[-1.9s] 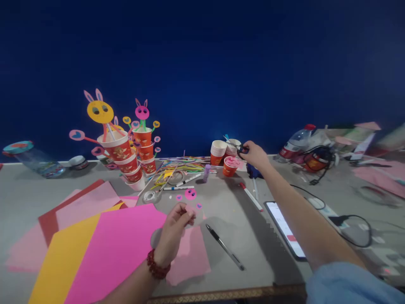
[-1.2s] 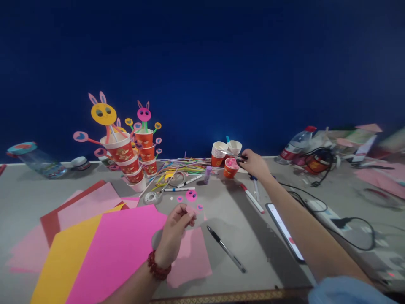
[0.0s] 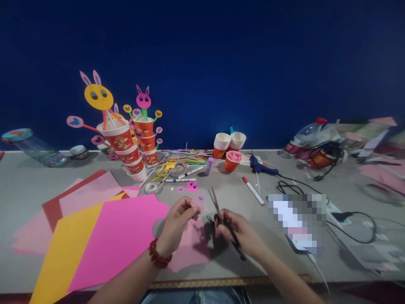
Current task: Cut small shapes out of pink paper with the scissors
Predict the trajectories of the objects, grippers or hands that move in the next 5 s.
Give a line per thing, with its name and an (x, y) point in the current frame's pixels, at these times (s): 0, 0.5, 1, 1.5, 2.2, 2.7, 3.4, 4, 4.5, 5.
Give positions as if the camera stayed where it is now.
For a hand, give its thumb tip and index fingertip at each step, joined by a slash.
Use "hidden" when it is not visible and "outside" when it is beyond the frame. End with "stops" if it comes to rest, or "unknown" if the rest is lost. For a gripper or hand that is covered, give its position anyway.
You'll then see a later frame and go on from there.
black-handled scissors: (220, 216) (209, 227) (207, 230) stops
right hand: (216, 226)/(222, 226) (205, 241)/(209, 243) (201, 240)/(206, 242) (201, 239)/(207, 242) (202, 239)/(207, 243) (201, 239)/(208, 242) (200, 243)/(210, 244) (201, 242)/(211, 245) (204, 240)/(212, 245) (202, 243)/(212, 245)

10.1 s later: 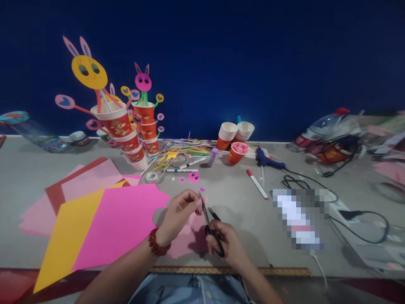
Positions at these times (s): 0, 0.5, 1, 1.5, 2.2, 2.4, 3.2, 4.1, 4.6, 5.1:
black-handled scissors: (209, 224) (209, 225) (209, 224) (209, 225) (230, 205) (218, 200) (249, 137) (205, 199) (248, 137) (254, 139)
small light pink paper piece: (200, 206) (201, 206) (202, 206) (202, 206) (200, 204) (205, 205) (202, 206) (180, 190) (187, 194) (197, 200)
left hand: (201, 201)/(198, 207) (202, 203)/(199, 209) (202, 203)/(199, 209) (202, 203)/(198, 208) (200, 203)/(197, 208) (204, 206)/(200, 209) (203, 205)/(200, 213) (180, 187)/(177, 195) (188, 191)/(185, 197) (197, 196)/(195, 202)
right hand: (205, 235)/(213, 240) (205, 236)/(213, 241) (207, 235)/(213, 240) (206, 236)/(214, 240) (216, 211)/(222, 208) (210, 207)/(214, 200) (244, 143)/(249, 142) (215, 204)/(207, 197) (245, 145)/(248, 140) (245, 145)/(251, 143)

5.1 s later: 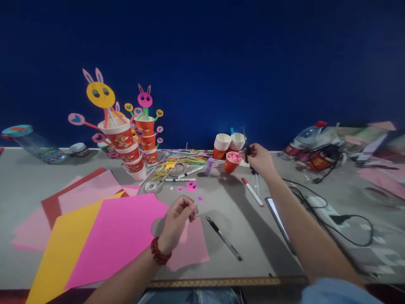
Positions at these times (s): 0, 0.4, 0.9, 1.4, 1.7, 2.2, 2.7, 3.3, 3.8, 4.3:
black-handled scissors: (246, 149) (214, 200) (218, 204) (219, 211) (215, 229) (214, 232) (214, 232) (214, 232) (223, 212) (229, 212)
small light pink paper piece: (196, 208) (205, 213) (205, 216) (202, 215) (202, 214) (202, 215) (202, 215) (203, 216) (207, 221) (207, 218)
left hand: (195, 203)/(193, 209) (205, 213)/(202, 217) (203, 214)/(201, 219) (201, 210)/(199, 217) (201, 211)/(199, 217) (204, 213)/(199, 218) (203, 213)/(199, 218) (204, 212)/(199, 218) (207, 221)/(204, 225) (204, 213)/(203, 220)
right hand: (239, 155)/(244, 153) (204, 217)/(210, 206) (206, 216)/(211, 208) (204, 226)/(212, 220) (212, 244)/(219, 247) (208, 245)/(217, 247) (208, 246)/(221, 246) (207, 247)/(220, 247) (206, 226)/(213, 218) (210, 220)/(217, 216)

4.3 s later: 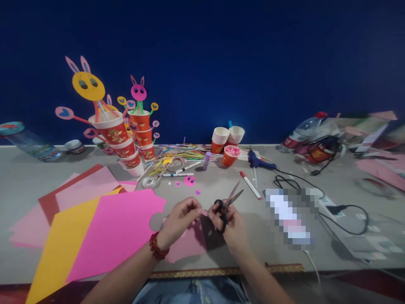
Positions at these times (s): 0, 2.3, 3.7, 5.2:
black-handled scissors: (226, 205) (234, 217) (214, 229) (219, 222)
light pink paper sheet: (187, 242) (188, 207) (191, 200) (189, 200)
right hand: (207, 214)/(214, 209) (212, 218)/(218, 216) (198, 230)/(204, 228) (199, 227)/(207, 221)

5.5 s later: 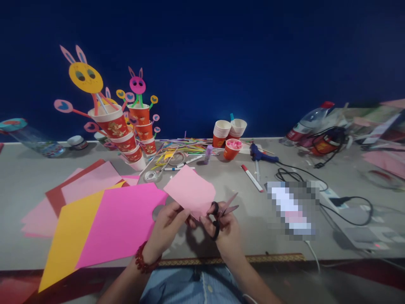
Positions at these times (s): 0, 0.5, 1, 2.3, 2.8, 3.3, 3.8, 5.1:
black-handled scissors: (221, 214) (221, 213) (216, 232) (208, 233) stops
light pink paper sheet: (190, 192) (189, 193) (179, 189) (184, 190) (184, 188) (185, 187) (186, 187) (189, 190)
left hand: (191, 209)/(195, 213) (195, 212)/(196, 216) (189, 201)/(190, 206) (194, 206)/(195, 210) stops
right hand: (200, 217)/(209, 213) (201, 216)/(208, 212) (210, 246)/(215, 245) (203, 247)/(211, 247) (203, 245)/(210, 247) (202, 243)/(210, 246) (202, 245)/(211, 246) (202, 249)/(215, 249)

